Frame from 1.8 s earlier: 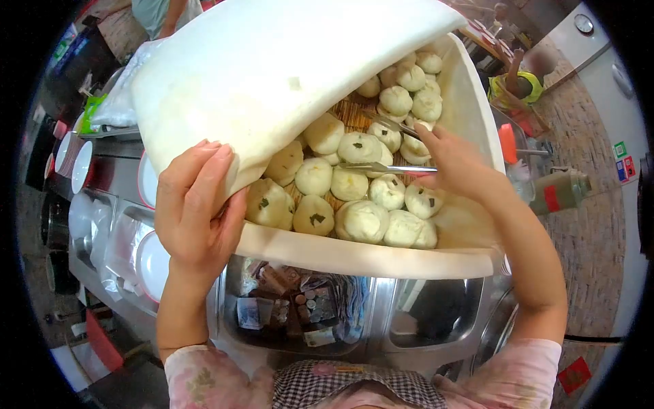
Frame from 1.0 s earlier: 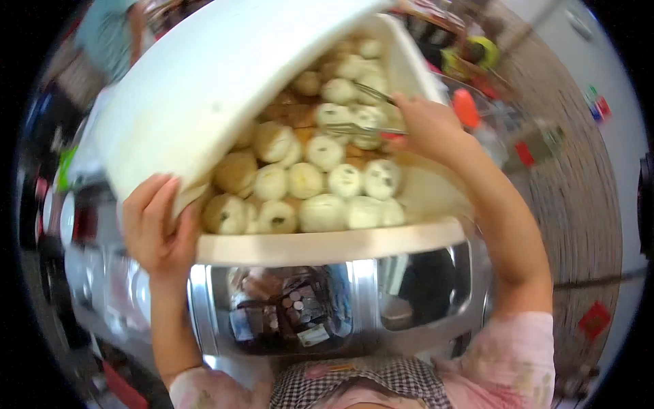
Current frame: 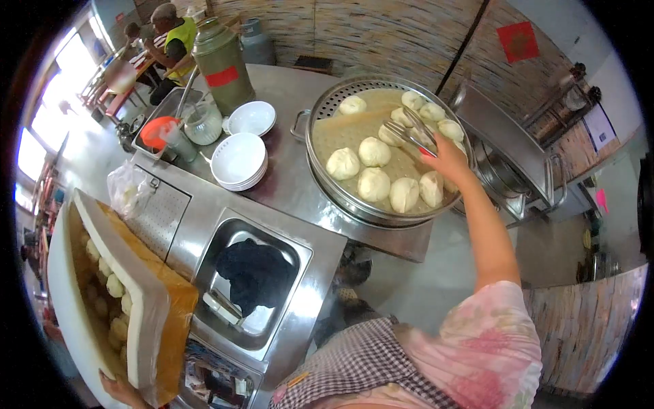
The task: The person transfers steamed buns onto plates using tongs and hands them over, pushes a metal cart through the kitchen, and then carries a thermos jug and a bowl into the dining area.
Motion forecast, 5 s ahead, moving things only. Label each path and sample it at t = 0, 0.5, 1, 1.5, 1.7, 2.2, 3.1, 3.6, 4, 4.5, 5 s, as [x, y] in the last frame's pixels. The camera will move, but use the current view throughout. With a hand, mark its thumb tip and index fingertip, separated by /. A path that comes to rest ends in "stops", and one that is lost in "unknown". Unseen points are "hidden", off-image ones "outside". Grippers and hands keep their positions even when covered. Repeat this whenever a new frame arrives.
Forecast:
metal tongs with red handle: [411, 133] [362, 106] [199, 95] [95, 309] [104, 301] [108, 230] [389, 148] [383, 145] [379, 142] [381, 125] [143, 172]
white cloth-covered foam lid: [66, 302] [69, 319] [72, 349] [78, 367] [78, 365] [73, 331] [71, 306] [70, 305] [74, 315] [71, 334] [73, 353]
small white steamed bun: [352, 105] [344, 98] [190, 79] [99, 300] hidden hidden hidden hidden hidden hidden hidden
round steamed bun with leaf garnish: [374, 151] [374, 151] [374, 151] [374, 151] [374, 151] [374, 151] [374, 148] [370, 151] [370, 151] [355, 110] [129, 166]
round white steamed bun: [342, 164] [342, 164] [342, 164] [342, 164] [342, 164] [342, 164] [342, 164] [342, 164] [342, 164] [375, 136] [156, 190]
left hand: [111, 371]/[98, 371] [116, 378]/[99, 372] [116, 380]/[97, 373] [116, 381]/[96, 375] [116, 381]/[97, 374] [114, 378]/[98, 370] [111, 374]/[99, 369] [111, 376]/[98, 370] [114, 376]/[101, 373] [114, 377]/[100, 370] [110, 392]/[94, 383]
right hand: [423, 156]/[435, 132] [373, 116]/[376, 105] [232, 114]/[215, 81] [102, 303]/[95, 289] [109, 304]/[104, 290] [139, 248]/[126, 210] [420, 162]/[409, 136] [411, 160]/[396, 129] [392, 153]/[371, 132] [393, 133]/[394, 140] [150, 189]/[170, 177]

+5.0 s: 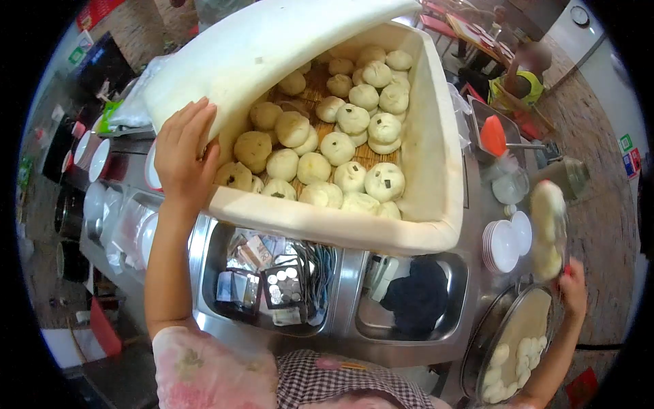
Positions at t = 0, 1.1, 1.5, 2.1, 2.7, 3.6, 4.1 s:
metal tongs with red handle: [559, 245] [350, 136] [353, 119] [354, 160] [460, 334] [523, 393] [567, 358]
white cloth-covered foam lid: [261, 51] [258, 79] [241, 91] [261, 69] [267, 52] [282, 67] [281, 71]
round steamed bun with leaf garnish: [548, 201] [323, 142] [315, 120] [309, 100] hidden hidden hidden
round white steamed bun: [547, 260] [367, 146] [368, 149] [368, 149] hidden hidden hidden
left hand: [203, 143]/[212, 106] [205, 143]/[212, 113] [211, 142]/[215, 115] [208, 149]/[214, 115] [252, 162]/[279, 125] [311, 231]/[320, 206] [130, 255]/[127, 252]
right hand: [561, 277]/[553, 270] [383, 144]/[371, 117] [389, 138]/[380, 111] [396, 197]/[389, 139] [446, 379]/[475, 338] [511, 390]/[515, 389] [544, 359]/[543, 350]

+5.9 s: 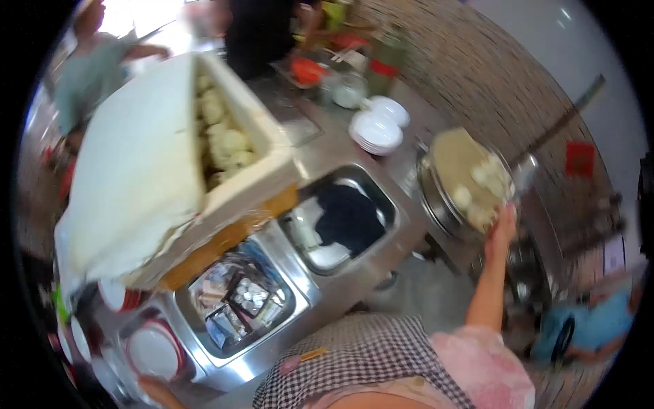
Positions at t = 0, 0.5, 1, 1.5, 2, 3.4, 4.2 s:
metal tongs with red handle: [521, 182] [490, 214] [495, 181] [508, 176] [514, 166] [514, 166] [515, 172]
white plate with red rim: [153, 351] [177, 307] [439, 236] [453, 210] [472, 182] [482, 181] [471, 173]
oval pleated steamed bun: hidden [488, 170] [488, 170] [488, 170] [499, 155] [463, 175] [452, 166]
oval pleated steamed bun: hidden [496, 187] [496, 187] [496, 187] [496, 187] [475, 198] [468, 187]
left hand: [145, 377]/[141, 376] [150, 339]/[142, 335] [416, 246]/[413, 245] [435, 211]/[432, 211] [462, 180]/[455, 178] [469, 181]/[464, 179] [456, 175]/[450, 174]
right hand: [504, 205]/[506, 200] [497, 236]/[506, 214] [502, 202]/[507, 181] [513, 194]/[519, 179] [518, 183]/[514, 183] [520, 181]/[523, 167] [522, 179]/[522, 163]

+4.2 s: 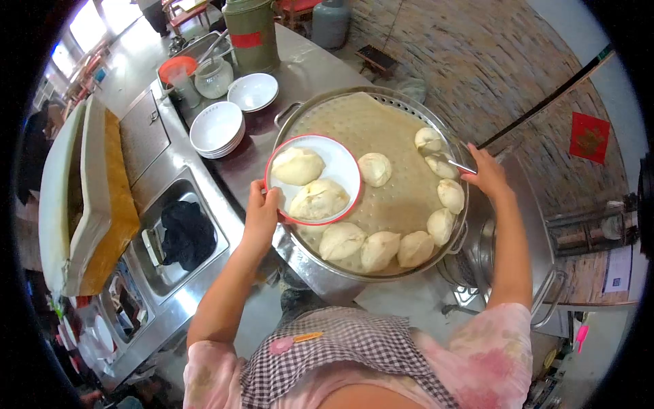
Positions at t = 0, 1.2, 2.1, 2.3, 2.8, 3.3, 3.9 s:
metal tongs with red handle: [455, 161] [406, 164] [87, 208] [55, 207] [49, 212] [65, 181] [67, 193]
white cloth-covered foam lid: [58, 199] [58, 199] [58, 199] [58, 199] [69, 221] [76, 207] [72, 214]
white plate with red rim: [313, 180] [168, 182] [45, 205] [180, 110] stops
oval pleated steamed bun: [297, 166] [164, 168] [46, 203] [167, 102] stops
oval pleated steamed bun: [318, 200] [183, 199] [40, 213] [179, 120] stops
oval pleated steamed bun: [440, 166] [183, 150] [45, 187] [196, 96] stops
left hand: [276, 188]/[274, 185] [139, 216]/[143, 207] [39, 223]/[43, 224] [38, 240]/[38, 242] [44, 274]/[47, 269] [50, 283]/[50, 276] [54, 291]/[50, 288]
right hand: [467, 175]/[472, 145] [405, 199]/[414, 132] [88, 244]/[96, 200] [65, 240]/[64, 213] [58, 240]/[60, 219] [71, 205]/[73, 183] [73, 213]/[70, 186]

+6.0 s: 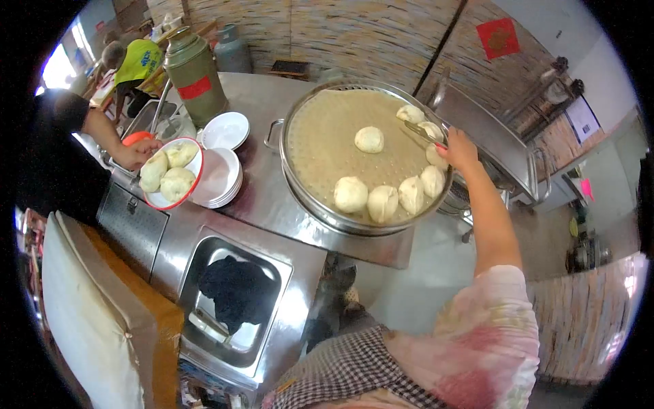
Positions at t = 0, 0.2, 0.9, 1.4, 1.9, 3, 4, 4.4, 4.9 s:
metal tongs with red handle: hidden hidden [231, 108] [186, 173] [244, 176] [378, 209] [100, 348] [108, 401] [183, 295]
white cloth-covered foam lid: hidden hidden [97, 329] [103, 328] [98, 329] [97, 325] [93, 330] [86, 353] [82, 346]
small oval steamed bun: [410, 115] [384, 110] [171, 116] [140, 187] stops

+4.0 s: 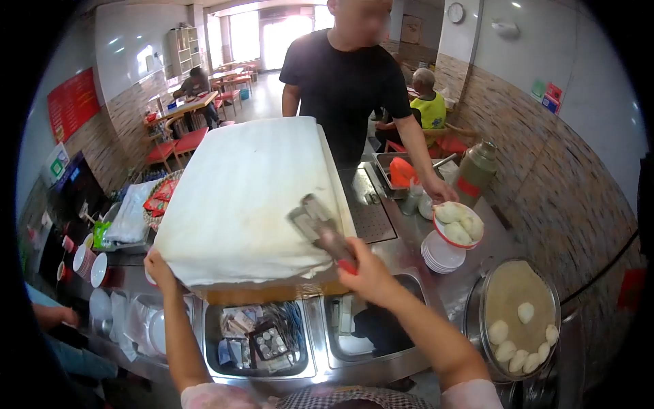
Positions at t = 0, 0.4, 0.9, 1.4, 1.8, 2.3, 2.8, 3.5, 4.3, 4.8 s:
metal tongs with red handle: [325, 233] [243, 242] [427, 289] [526, 307] [502, 256] [510, 307] [541, 310] [528, 239] [317, 175] [343, 184]
white cloth-covered foam lid: [250, 199] [225, 191] [223, 185] [220, 178] [218, 174] [230, 170] [218, 183] [223, 191] [214, 212] [240, 219]
small oval steamed bun: [473, 224] [473, 224] [473, 224] [473, 224] [502, 245] [505, 299] [497, 303] [497, 303] hidden hidden
round white steamed bun: [525, 313] [525, 313] [525, 313] [525, 313] [525, 313] [525, 313] [544, 293] [502, 225] [502, 225] hidden
left hand: [152, 248]/[158, 250] [129, 234]/[135, 233] [161, 231]/[155, 228] [154, 244]/[143, 236] [148, 239]/[145, 242] [168, 238]/[159, 240] [154, 244]/[145, 244] [154, 243]/[158, 246] [159, 255]/[151, 245] [173, 252]/[178, 260]
right hand: [344, 272]/[349, 242] [266, 279]/[272, 242] [416, 314]/[431, 287] [518, 328]/[535, 316] [502, 276]/[508, 270] [512, 324]/[526, 314] [536, 316]/[531, 320] [514, 263]/[521, 258] [317, 211]/[317, 204] [350, 215]/[356, 196]

